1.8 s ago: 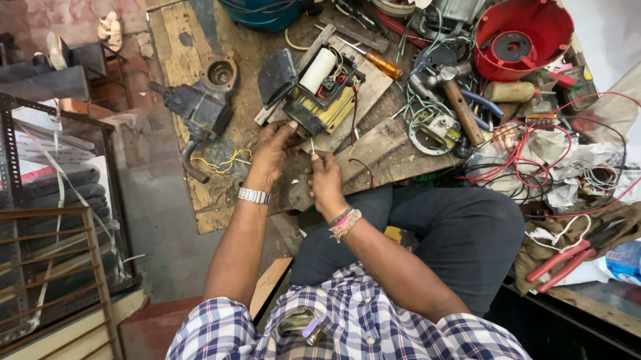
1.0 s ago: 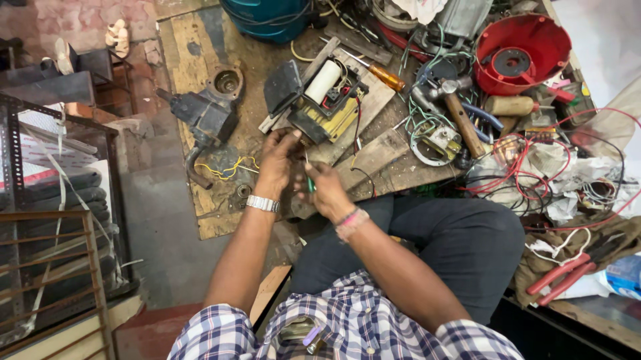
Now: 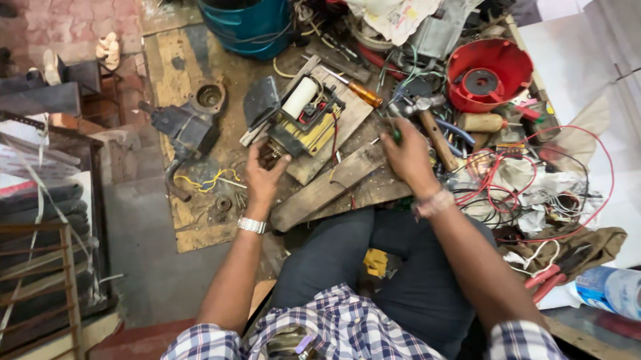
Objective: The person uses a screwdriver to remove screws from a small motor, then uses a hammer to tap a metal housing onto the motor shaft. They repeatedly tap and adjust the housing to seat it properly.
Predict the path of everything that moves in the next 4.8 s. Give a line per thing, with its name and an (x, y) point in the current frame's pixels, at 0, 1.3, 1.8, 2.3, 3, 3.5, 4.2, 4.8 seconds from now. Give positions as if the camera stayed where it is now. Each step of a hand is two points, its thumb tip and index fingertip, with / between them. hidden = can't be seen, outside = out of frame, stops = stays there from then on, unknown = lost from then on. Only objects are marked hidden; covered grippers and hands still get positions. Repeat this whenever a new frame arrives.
dark metal pump housing with pipes: (190, 130) (190, 130) (189, 125) (174, 102) (183, 104) (215, 111) (197, 107) (185, 117)
left hand: (290, 157)/(270, 139) (278, 145)/(260, 119) (184, 170)/(180, 176) (158, 126)/(148, 120) (173, 134)/(162, 126) (216, 130)/(185, 95) (226, 144)/(192, 110) (211, 114)/(210, 123)
right hand: (382, 136)/(389, 122) (390, 137)/(389, 123) (394, 132)/(393, 121) (392, 130)/(395, 118) (393, 129)/(390, 121) (252, 175)/(242, 128) (210, 141)/(193, 110) (348, 144)/(341, 129)

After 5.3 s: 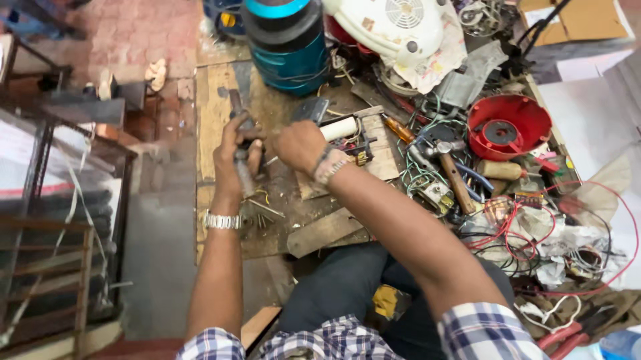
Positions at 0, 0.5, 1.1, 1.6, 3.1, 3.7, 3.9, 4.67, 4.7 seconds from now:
green-handled screwdriver: hidden hidden (432, 200) (434, 199) (380, 171) (376, 172) (377, 173) (470, 199) (478, 195)
dark metal pump housing with pipes: (243, 135) (233, 140) (261, 149) (270, 145) (273, 151) (282, 158) (286, 159) (283, 150) (285, 149)
black square terminal box lid: (309, 112) (342, 118) stops
left hand: (257, 138)/(246, 116) (243, 128)/(242, 122) (256, 119)/(258, 112) (272, 111)/(272, 105) (261, 120)/(258, 122) (290, 128)/(285, 126) (300, 129)/(292, 129) (281, 119)/(288, 109) (281, 119)/(288, 110)
right hand: (283, 141)/(289, 145) (399, 164)/(397, 154) (418, 181)/(418, 176) (420, 181)/(419, 176) (365, 174)/(372, 144) (361, 175)/(371, 143) (363, 176)/(373, 144) (463, 199)/(473, 187) (469, 197)/(479, 186)

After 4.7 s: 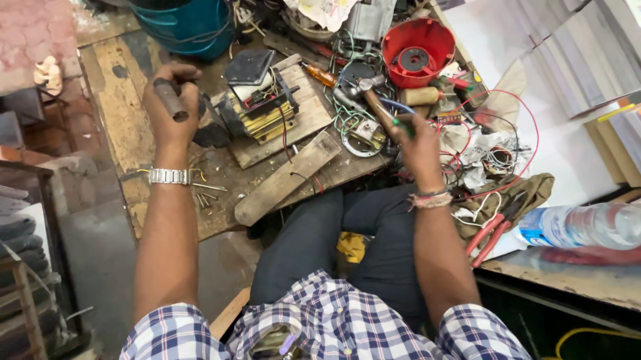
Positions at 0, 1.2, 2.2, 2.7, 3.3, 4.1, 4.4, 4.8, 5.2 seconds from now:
green-handled screwdriver: (402, 124) hidden (423, 74) stops
dark metal pump housing with pipes: (202, 118) (203, 118) (206, 118) (194, 110) (199, 120) (197, 106) (202, 107) (200, 113) (193, 121)
left hand: (188, 85)/(193, 73) (193, 81)/(197, 76) (197, 82)/(201, 80) (200, 119)/(205, 114) (204, 145)/(210, 141) (215, 103)/(203, 80) (226, 98)/(204, 71) (213, 88)/(212, 82) (203, 102)/(197, 87)
right hand: (397, 130)/(403, 117) (417, 131)/(415, 123) (404, 284)/(406, 279) (466, 251)/(469, 247) (472, 236)/(477, 233) (348, 215)/(344, 203) (259, 103)/(258, 47) (248, 116)/(230, 72) (248, 116)/(229, 70)

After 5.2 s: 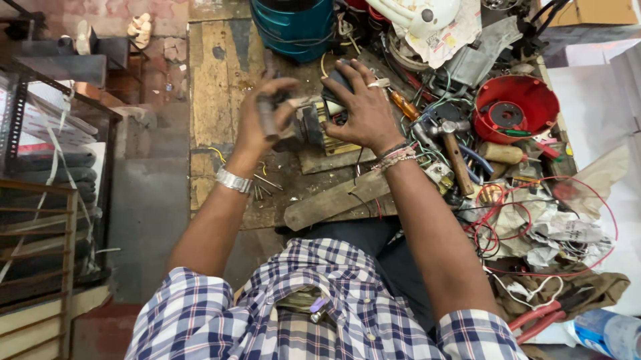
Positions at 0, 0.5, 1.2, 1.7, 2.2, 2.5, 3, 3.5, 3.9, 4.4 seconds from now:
dark metal pump housing with pipes: (280, 120) (216, 120) (236, 123) stops
yellow finned motor on wooden base: (334, 127) (332, 124) (342, 130) (342, 130) (342, 130) (345, 130) (344, 127) (382, 104) (364, 114) (377, 105)
black square terminal box lid: (339, 85) (341, 84) (349, 89) (349, 89) (349, 89) (349, 89) (349, 89) (415, 63) (385, 70) (404, 62)
narrow wooden plank: (340, 199) (340, 199) (340, 199) (345, 200) (346, 200) (343, 207) (344, 199) (376, 195) (366, 195) (370, 184)
left hand: (292, 103)/(291, 88) (187, 113)/(178, 107) (223, 151)/(225, 150) (309, 161)/(290, 116) (328, 172)/(308, 112) (326, 160)/(314, 98) (328, 158)/(315, 90) (357, 130)/(365, 48) (342, 143)/(336, 62) (353, 133)/(351, 51)
right hand: (327, 126)/(324, 79) (330, 129)/(328, 83) (372, 142)/(392, 107) (398, 204)/(389, 168) (397, 199)/(391, 162) (395, 214)/(400, 188) (400, 212)/(401, 207) (387, 229)/(395, 221) (379, 224)/(385, 214) (386, 213)/(393, 209)

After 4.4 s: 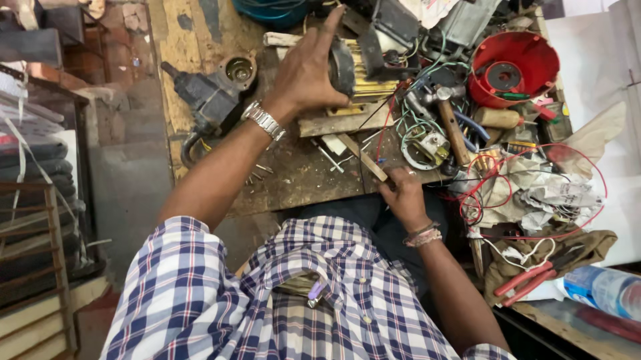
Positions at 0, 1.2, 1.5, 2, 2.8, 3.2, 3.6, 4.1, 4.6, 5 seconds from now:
dark metal pump housing with pipes: (209, 98) (209, 98) (209, 98) (209, 98) (210, 101) (209, 85) (224, 87) (213, 97) (221, 98) (225, 96)
yellow finned motor on wooden base: (368, 72) (343, 82) stops
black square terminal box lid: (396, 21) (360, 25) stops
metal T-handle socket wrench: (329, 157) (333, 161) (321, 181) (363, 161) (386, 154) stops
left hand: (343, 104)/(335, 10) (330, 116)/(306, 26) (326, 121)/(305, 35) (228, 113)/(170, 91) (190, 141)/(193, 143) (184, 113)/(172, 100) (216, 118)/(209, 109) (196, 125)/(182, 112) (270, 140)/(248, 108) (248, 123)/(202, 83)
right hand: (380, 184)/(387, 180) (341, 190)/(335, 169) (331, 203)/(326, 193) (372, 192)/(374, 182) (418, 167)/(429, 148) (301, 191)/(293, 167) (229, 164)/(221, 118) (219, 133)/(215, 116) (240, 148)/(233, 113) (385, 89)/(415, 64)

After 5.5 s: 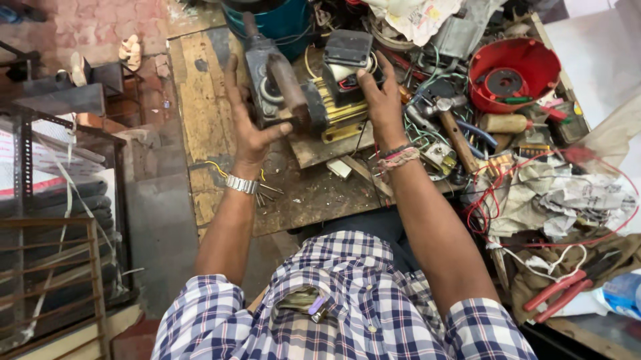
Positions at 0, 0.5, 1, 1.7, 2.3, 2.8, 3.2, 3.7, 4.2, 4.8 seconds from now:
dark metal pump housing with pipes: (270, 88) (271, 85) (286, 82) (283, 82) (282, 83) (264, 75) (260, 71) (255, 70) (240, 81) (281, 80)
black square terminal box lid: (348, 48) (346, 48) (345, 48) (342, 46) (340, 47) stops
left hand: (291, 125)/(232, 55) (284, 111)/(237, 49) (298, 105)/(254, 52) (289, 108)/(244, 59) (285, 107)/(249, 58) (258, 96)/(241, 57) (250, 87)/(236, 54) (230, 73)/(245, 57) (226, 97)/(221, 71) (279, 103)/(242, 57)
right hand: (362, 73)/(373, 53) (359, 74)/(368, 56) (358, 72)/(366, 53) (353, 72)/(371, 51) (353, 72)/(356, 54) stops

